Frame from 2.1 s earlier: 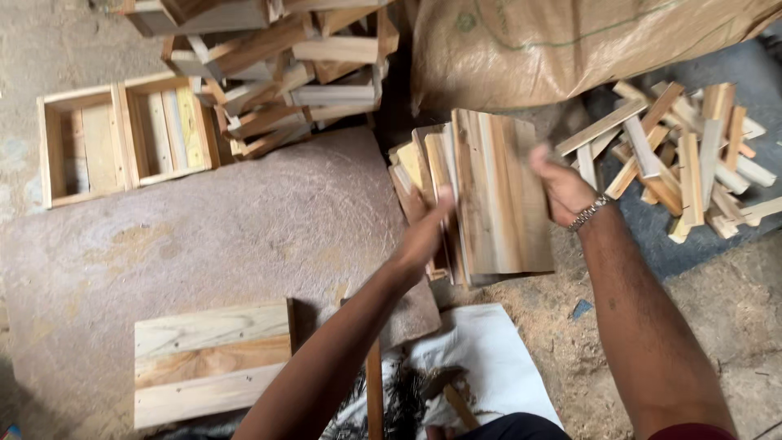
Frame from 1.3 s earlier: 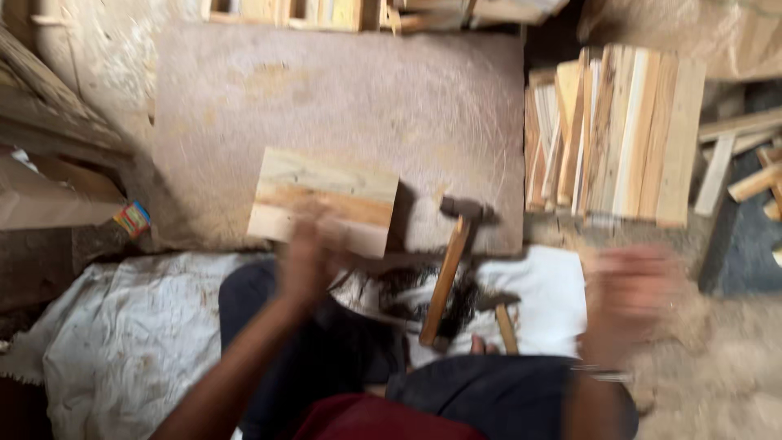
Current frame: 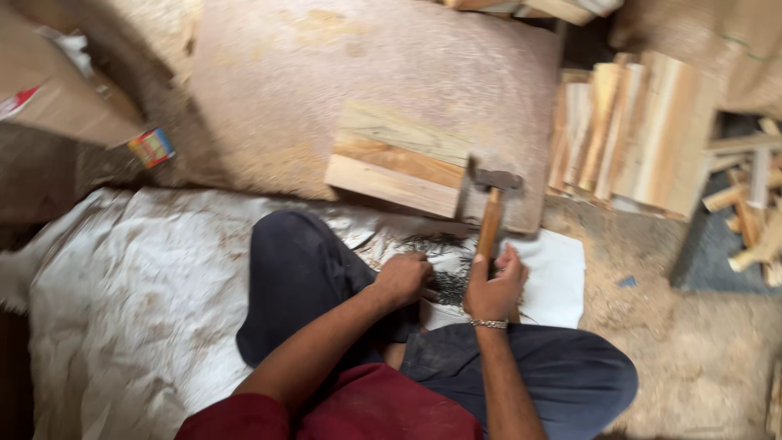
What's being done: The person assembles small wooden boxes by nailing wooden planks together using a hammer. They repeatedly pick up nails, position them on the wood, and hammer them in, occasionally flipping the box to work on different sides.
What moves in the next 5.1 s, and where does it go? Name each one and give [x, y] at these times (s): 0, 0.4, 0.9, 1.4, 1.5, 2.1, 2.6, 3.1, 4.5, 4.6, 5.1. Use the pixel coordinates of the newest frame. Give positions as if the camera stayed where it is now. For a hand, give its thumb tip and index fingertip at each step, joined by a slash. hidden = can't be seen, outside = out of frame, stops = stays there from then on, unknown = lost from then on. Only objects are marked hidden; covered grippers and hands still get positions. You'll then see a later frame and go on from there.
small wooden box: [398, 159] [388, 160] [397, 166] [398, 165] [398, 165] [391, 167] [393, 174] [400, 175] [402, 163] stops
ball-peen hammer with wooden handle: [490, 222] [490, 222] [490, 222] [490, 222] [483, 230] [490, 216] [490, 216] [484, 238] [429, 112] [404, 143] [411, 146]
left hand: [435, 297]/[426, 279] [423, 285]/[431, 281] [427, 289]/[434, 287] [422, 287]/[424, 282] [421, 281]/[422, 275] [372, 109]/[374, 103] [371, 116]/[373, 111] [373, 119]/[374, 113] [363, 117]/[347, 74] [363, 115]/[348, 76] [362, 106]/[350, 83]
right hand: [475, 254]/[502, 238] [401, 127]/[401, 116] [393, 134]/[402, 119] [485, 258]/[510, 248] [470, 270]/[501, 260] [410, 139]/[406, 124] [419, 167]/[435, 144] [471, 261]/[467, 251] [423, 180]/[438, 139] [420, 189]/[431, 148] [430, 187]/[438, 150]

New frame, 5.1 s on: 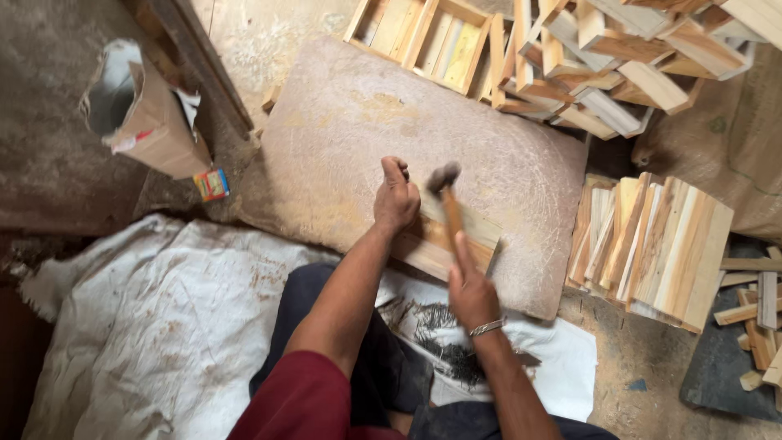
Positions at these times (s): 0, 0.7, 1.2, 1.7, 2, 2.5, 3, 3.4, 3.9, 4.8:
small wooden box: [440, 240] [441, 237] [436, 239] [436, 239] [436, 239] [436, 239] [436, 239] [436, 239] [426, 237] [422, 233]
ball-peen hammer with wooden handle: [455, 226] [509, 275] [505, 322] [514, 325] [517, 326] [514, 326] [515, 325] [514, 325] [510, 320] [523, 295]
small dark nail: hidden hidden hidden hidden hidden hidden hidden [457, 233] [468, 237] [477, 239]
left hand: [409, 180]/[402, 159] [406, 179]/[397, 158] [416, 347]/[420, 336] [400, 350]/[402, 347] [402, 348]/[408, 344] [423, 284]/[431, 278] [451, 231]/[454, 231] [458, 229]/[463, 225] [468, 237]/[475, 230] [477, 245]/[481, 201]
right hand: [460, 262]/[472, 230] [485, 306]/[515, 281] [466, 331]/[492, 315] [459, 329]/[481, 311] [460, 329]/[482, 310] [465, 328]/[486, 311] [464, 332]/[485, 314] [464, 337]/[485, 317] [465, 339]/[491, 319] [487, 332]/[513, 302]

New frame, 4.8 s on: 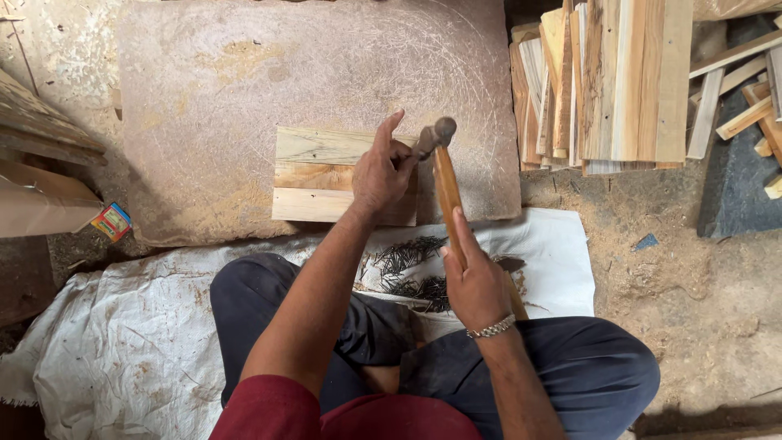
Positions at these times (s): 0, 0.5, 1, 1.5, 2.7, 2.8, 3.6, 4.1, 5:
ball-peen hammer with wooden handle: [450, 202] [453, 197] [461, 192] [456, 186] [461, 237] [459, 240] [457, 238] [458, 242] [447, 228]
small dark nail: hidden hidden hidden hidden hidden hidden [389, 197] [394, 174] [408, 178]
left hand: [416, 161]/[397, 112] [419, 162]/[395, 108] [416, 162]/[390, 105] [403, 148]/[392, 109] [406, 297]/[405, 288] [404, 296]/[402, 290] [387, 201]/[387, 199] [392, 175]/[394, 170] [408, 182]/[395, 138]
right hand: [446, 250]/[465, 208] [451, 248]/[468, 204] [457, 243]/[474, 201] [461, 233]/[476, 195] [443, 261]/[465, 232] [442, 262]/[464, 232] [440, 260]/[465, 232] [441, 266]/[466, 236] [439, 277]/[458, 234]

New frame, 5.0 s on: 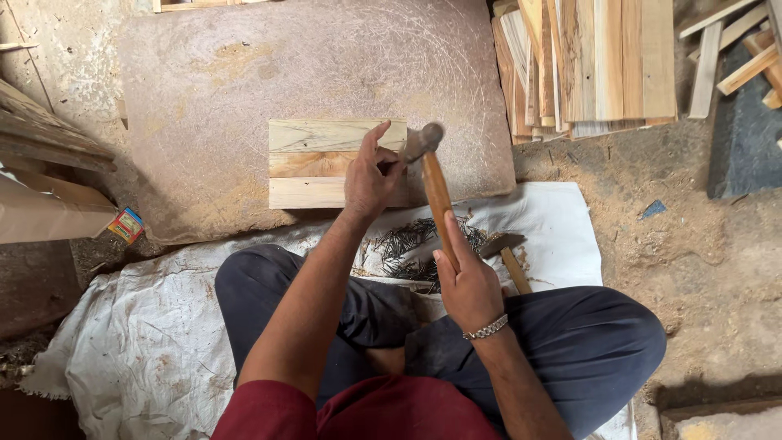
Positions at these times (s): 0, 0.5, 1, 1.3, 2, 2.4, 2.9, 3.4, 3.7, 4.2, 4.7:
small wooden box: [337, 164] [337, 164] [339, 160] [342, 156] [351, 158] [335, 143] [377, 132] [394, 128] [394, 124] [399, 124] [381, 119]
ball-peen hammer with wooden handle: [440, 205] [442, 204] [451, 192] [609, 138] [461, 226] [435, 228] [455, 234] [492, 201] [438, 208] [534, 151] [450, 185]
left hand: [402, 167]/[385, 124] [405, 168]/[384, 117] [389, 155]/[379, 117] [393, 150]/[383, 120] [331, 150]/[303, 125] [300, 173]/[276, 157] [363, 166]/[312, 106] [392, 168]/[367, 135] [393, 167]/[372, 141] [394, 161]/[375, 140] [389, 153]/[362, 122]
right hand: [436, 255]/[452, 211] [441, 250]/[454, 206] [442, 238]/[453, 203] [528, 219]/[583, 185] [442, 258]/[470, 222] [421, 261]/[444, 222] [448, 273]/[471, 228] [495, 285]/[519, 231] [466, 278]/[477, 224] [514, 259]/[546, 199] [465, 257]/[479, 197]

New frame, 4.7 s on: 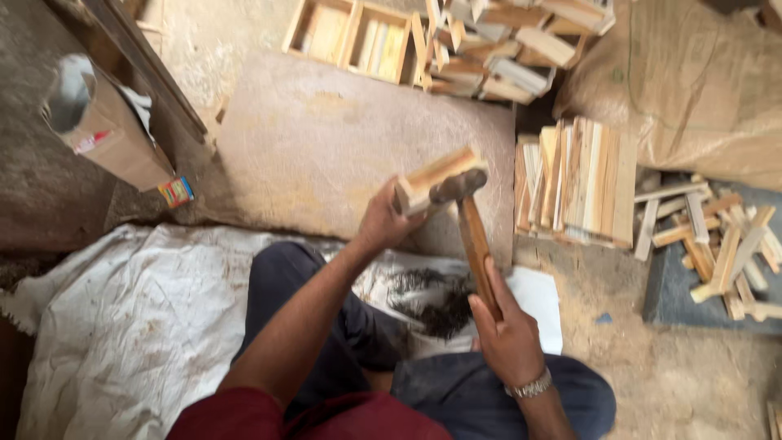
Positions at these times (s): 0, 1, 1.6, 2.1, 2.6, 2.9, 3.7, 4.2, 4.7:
small wooden box: [437, 182] [360, 193] [360, 193] [360, 193] [360, 193] [360, 193] [340, 196] stops
ball-peen hammer with wooden handle: [475, 244] [441, 280] [410, 254] [419, 266] [423, 267] [424, 268] [433, 268] [435, 240] [441, 235]
small dark nail: hidden hidden hidden [364, 281] [378, 203] [382, 204] [393, 210] [401, 207] [403, 208]
left hand: [426, 210]/[414, 181] [395, 329]/[394, 317] [384, 322]/[382, 314] [364, 286]/[368, 276] [379, 202]/[380, 203] [379, 203]/[383, 199] [393, 210]/[398, 206] [402, 213]/[393, 178] [402, 213]/[391, 175]
right hand: [473, 303]/[494, 260] [430, 298]/[446, 279] [397, 284]/[419, 256] [408, 285]/[425, 264] [412, 288]/[430, 266] [414, 291]/[431, 268] [424, 292]/[445, 265] [431, 276]/[445, 241] [432, 275]/[448, 241]

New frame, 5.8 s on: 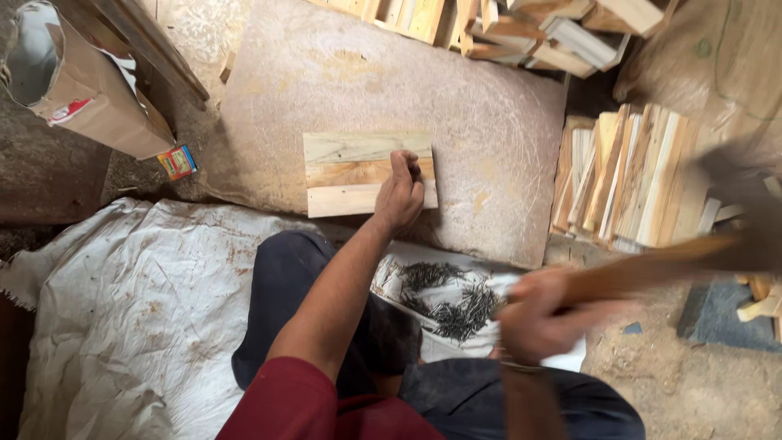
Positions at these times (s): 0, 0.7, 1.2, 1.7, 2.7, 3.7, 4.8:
small wooden box: [369, 174] [372, 171] [393, 188] [392, 210] [419, 173] [404, 163] [407, 162]
ball-peen hammer with wooden handle: [648, 269] [432, 294] [463, 221] [440, 336] [502, 254] [483, 225] [487, 262]
left hand: [417, 179]/[412, 158] [365, 144]/[351, 124] [374, 216]/[355, 220] [387, 179]/[377, 141] [400, 190]/[389, 150] [368, 174]/[355, 141] [370, 165]/[360, 135]
right hand: [525, 272]/[575, 250] [418, 327]/[441, 293] [452, 239]/[480, 210] [430, 356]/[454, 327] [488, 311]/[518, 272] [464, 267]/[487, 225] [465, 299]/[495, 263]

